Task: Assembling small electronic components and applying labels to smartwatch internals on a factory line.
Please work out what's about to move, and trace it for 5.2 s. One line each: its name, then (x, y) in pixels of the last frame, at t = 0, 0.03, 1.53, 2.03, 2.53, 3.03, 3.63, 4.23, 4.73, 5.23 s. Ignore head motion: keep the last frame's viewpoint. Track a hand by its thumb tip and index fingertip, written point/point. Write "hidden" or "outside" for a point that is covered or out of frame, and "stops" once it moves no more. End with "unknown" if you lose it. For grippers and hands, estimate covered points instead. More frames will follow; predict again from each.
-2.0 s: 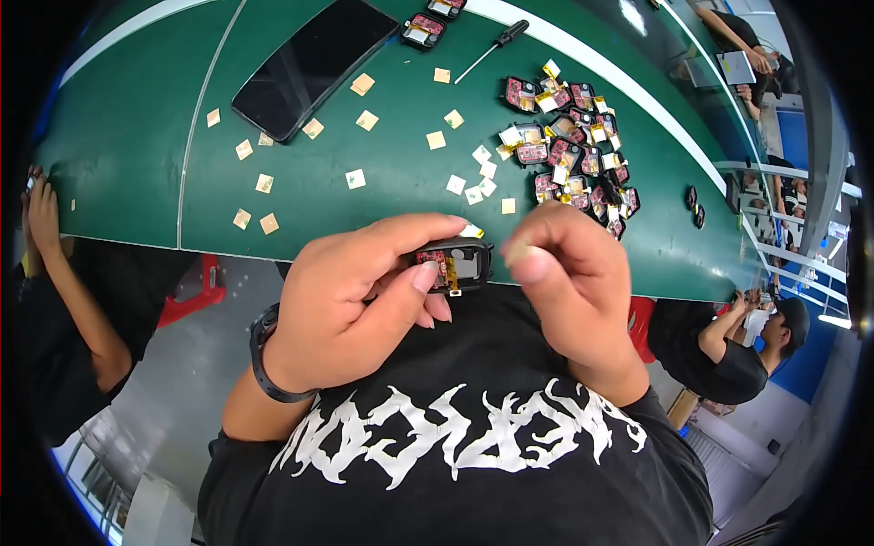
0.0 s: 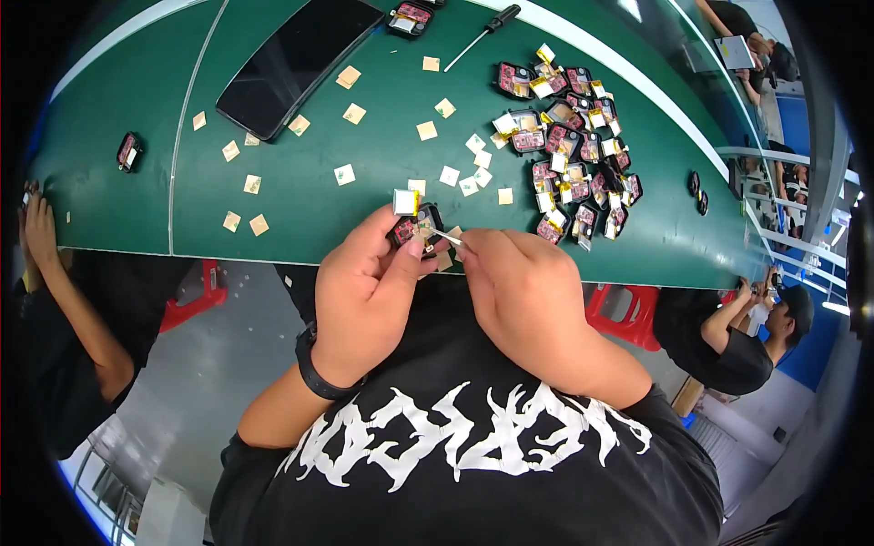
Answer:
metal tweezers: (448, 238) (447, 238) (485, 240) (501, 225) (506, 234) (476, 289) (493, 264) (510, 239) (493, 247) (492, 251)
black smartwatch case with battery: (417, 229) (415, 230) (429, 229) (429, 238) (432, 231) (429, 235) (422, 246) (436, 255) (432, 269) (431, 281)
left hand: (419, 243)/(419, 197) (417, 242)/(419, 197) (427, 241)/(437, 212) (433, 257)/(444, 217) (435, 254)/(438, 211) (425, 252)/(435, 209) (428, 249)/(430, 223) (436, 261)/(445, 218) (435, 288)/(431, 231) (418, 292)/(437, 269)
right hand: (478, 256)/(475, 245) (477, 255)/(474, 245) (450, 243)/(453, 232) (442, 246)/(469, 241) (451, 237)/(462, 231) (451, 249)/(453, 232) (461, 258)/(451, 232) (468, 242)/(465, 241) (450, 268)/(455, 258) (447, 279)/(458, 271)

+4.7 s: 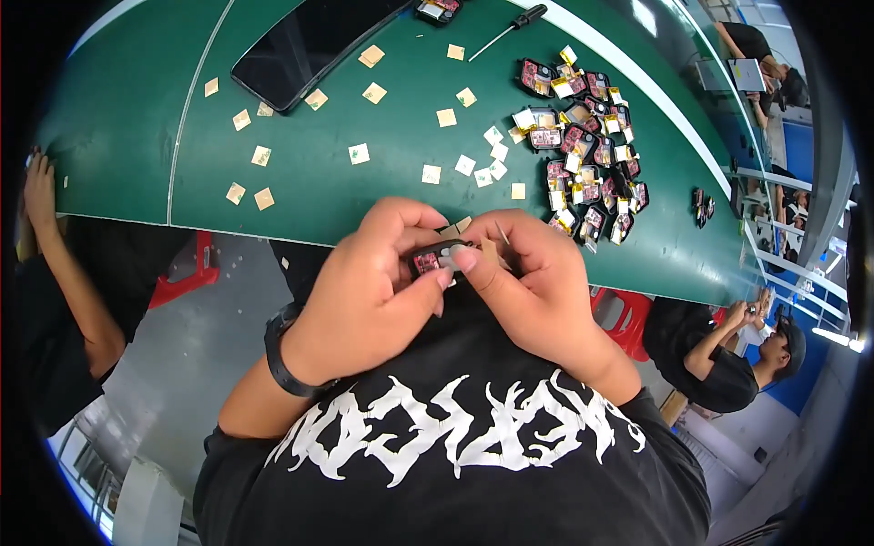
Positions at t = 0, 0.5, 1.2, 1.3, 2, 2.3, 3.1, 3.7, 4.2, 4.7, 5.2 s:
metal tweezers: (504, 240) (503, 244) (501, 249) (501, 250) hidden hidden hidden (510, 212) (473, 209) (464, 206) (466, 212)
black smartwatch case with battery: (441, 258) (440, 269) (435, 270) (373, 242) (133, 161) hidden hidden hidden hidden hidden hidden
black smartwatch case with battery: hidden hidden hidden hidden hidden hidden (618, 150) (420, 208) (431, 214) stops
pair of black smartwatch cases: (701, 206) (701, 206) (701, 206) (701, 206) (675, 184) (650, 181) (660, 184) (671, 187) stops
left hand: (443, 277)/(443, 219) (427, 280)/(446, 258) (416, 282)/(436, 248) (369, 255)/(378, 229) (126, 155)/(114, 166) (180, 132)/(164, 124) (469, 227)/(470, 172) (436, 220)/(436, 172) (435, 222)/(430, 192) (440, 228)/(439, 196) (440, 231)/(440, 203)
right hand: (459, 258)/(464, 249) (457, 268)/(468, 261) (465, 287)/(475, 264) (490, 276)/(494, 257) (687, 174)/(685, 165) (663, 165)/(661, 150) (637, 163)/(634, 153) (495, 217)/(526, 245) (489, 222)/(492, 215) (481, 218)/(487, 220) (479, 226)/(484, 225)

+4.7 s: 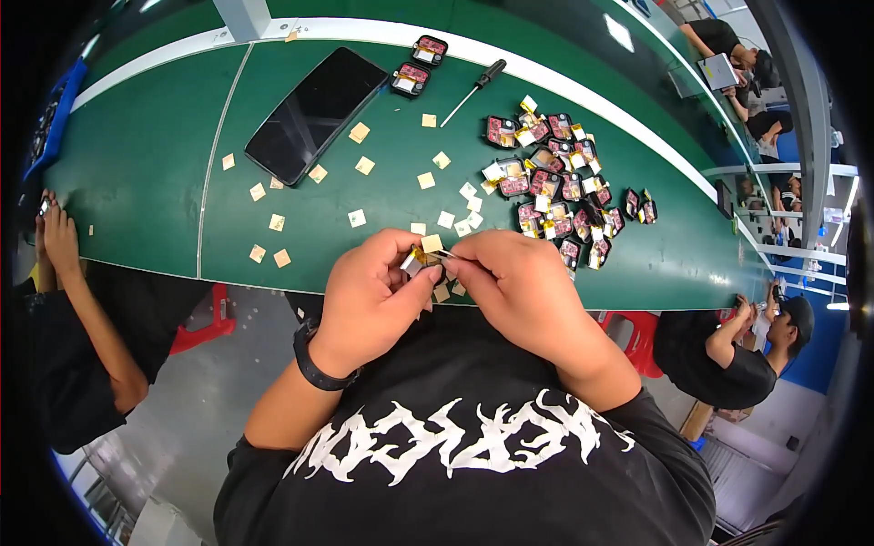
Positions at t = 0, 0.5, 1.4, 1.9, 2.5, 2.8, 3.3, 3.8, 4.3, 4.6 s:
metal tweezers: (447, 254) (448, 259) (463, 255) (459, 260) (456, 262) (477, 252) (472, 242) (476, 252) (480, 261) (484, 267)
left hand: (430, 274)/(428, 246) (430, 276)/(429, 253) (424, 273)/(425, 245) (424, 275)/(424, 246) (421, 273)/(426, 239) (417, 268)/(427, 237) (425, 266)/(433, 221) (422, 265)/(429, 243) stops
right hand: (461, 263)/(467, 263) (460, 270)/(465, 268) (452, 274)/(467, 271) (453, 278)/(467, 276) (449, 274)/(465, 273) (451, 265)/(467, 244) (447, 257)/(457, 250) (444, 265)/(451, 254) (452, 278)/(459, 269) (444, 271)/(443, 261)

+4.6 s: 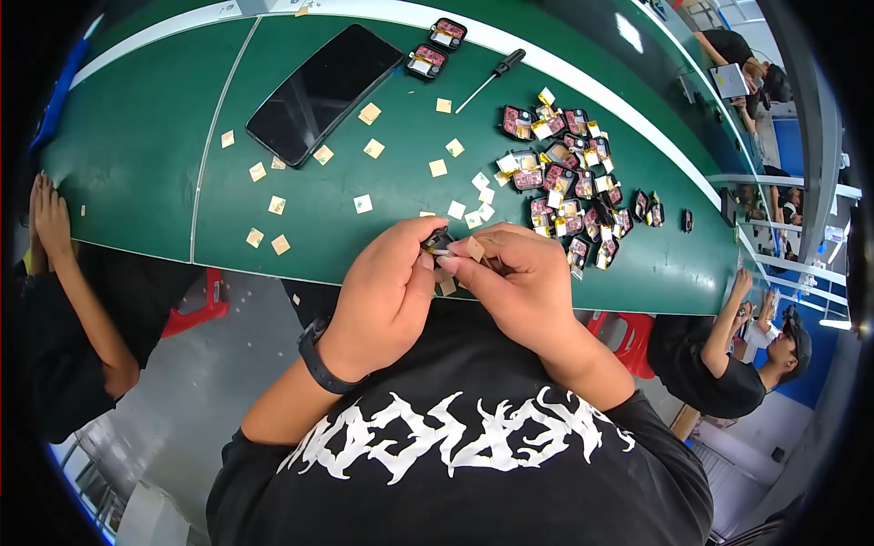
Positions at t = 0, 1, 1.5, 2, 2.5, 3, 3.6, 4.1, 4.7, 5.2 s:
metal tweezers: (494, 262) (493, 244) hidden hidden hidden hidden hidden (480, 298) (454, 244) hidden
black smartwatch case with battery: (437, 244) (434, 244) (431, 256) (383, 259) (338, 239) (157, 183) (157, 183) hidden hidden hidden
black smartwatch case with battery: (516, 121) (516, 121) (516, 121) (516, 121) (516, 121) (516, 121) (407, 225) (414, 244) (426, 238) (417, 239)
left hand: (422, 259)/(440, 227) (422, 254)/(439, 218) (418, 263)/(442, 231) (404, 251)/(411, 232) (335, 235)/(338, 214) (152, 175)/(121, 165) (401, 242)/(403, 200) (413, 254)/(406, 229) (417, 255)/(416, 238) (413, 246)/(424, 213)
right hand: (453, 263)/(453, 253) (448, 252)/(455, 258) (438, 257)/(457, 240) (507, 246)/(509, 289) (510, 242)/(521, 264) (514, 132)/(530, 108) (478, 255)/(467, 223) (491, 301)/(461, 318) (474, 257)/(481, 255) (463, 254)/(468, 242)

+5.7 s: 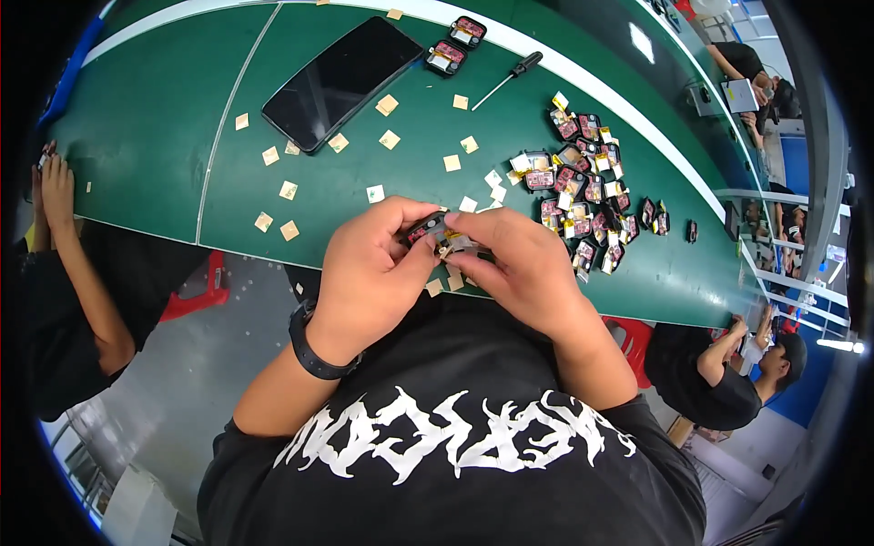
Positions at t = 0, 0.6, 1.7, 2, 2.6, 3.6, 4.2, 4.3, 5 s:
metal tweezers: hidden (473, 240) (480, 225) (488, 224) (532, 311) hidden (515, 217) (509, 212) (482, 229)
black smartwatch case with battery: (430, 232) (426, 229) (413, 231) (430, 241) (455, 310) (143, 168) (143, 168) (143, 168) hidden
black smartwatch case with battery: (564, 123) (564, 123) (564, 123) (564, 123) (564, 123) (529, 113) (440, 208) (441, 208) (447, 221)
left hand: (431, 239)/(435, 216) (427, 239)/(436, 215) (416, 245)/(431, 206) (429, 250)/(442, 208) (415, 320)/(457, 268) (261, 169)/(209, 126) (436, 220)/(448, 189) (438, 223)/(445, 191) (445, 233)/(454, 199)
right hand: (458, 262)/(455, 227) (450, 243)/(449, 233) (431, 228)/(438, 221) (447, 228)/(452, 223) (480, 316)/(473, 266) (524, 133)/(540, 91) (482, 225)/(486, 210) (486, 223)/(501, 231) (493, 248)/(507, 243)

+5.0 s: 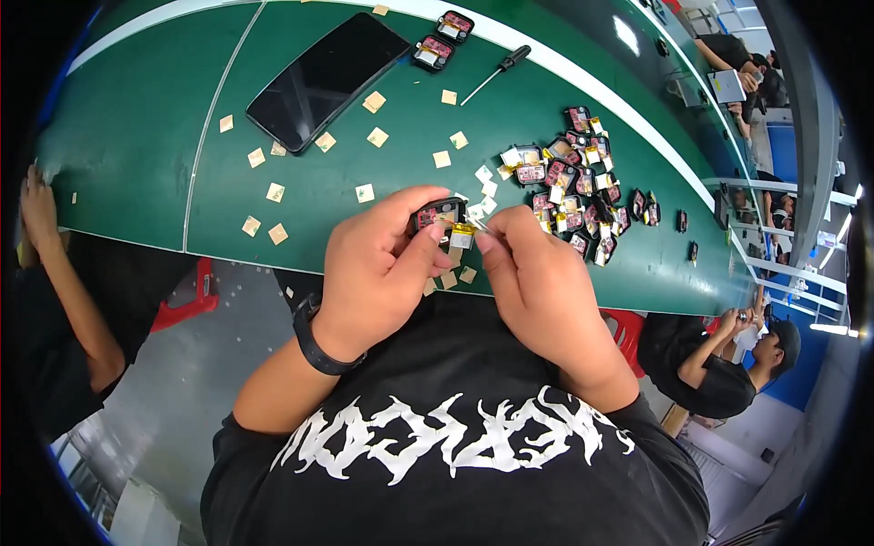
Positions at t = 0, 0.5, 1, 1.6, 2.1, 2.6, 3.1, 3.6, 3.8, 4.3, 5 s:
metal tweezers: (474, 225) (459, 229) (505, 249) (463, 286) (500, 235) (497, 233) (491, 216) hidden hidden hidden hidden
black smartwatch case with battery: (438, 218) (441, 218) (428, 219) (434, 217) (431, 212) (432, 215) (435, 232) (461, 248) (457, 253) (444, 283) (453, 301)
left hand: (436, 231)/(444, 195) (434, 229)/(445, 201) (416, 225)/(422, 204) (427, 223)/(424, 207) (430, 215)/(428, 208) (431, 228)/(432, 213) (428, 252)/(436, 224) (437, 290)/(435, 269) (418, 314)/(410, 284) (429, 298)/(439, 258) (416, 299)/(449, 262)
right hand: (486, 244)/(499, 239) (475, 247)/(478, 242) (461, 266)/(467, 229) (442, 275)/(450, 234) (459, 232)/(462, 223) (452, 232)/(452, 225) (444, 223)/(462, 222) (457, 247)/(484, 247) (456, 243)/(484, 247) (451, 282)/(470, 281) (473, 311)/(473, 306)

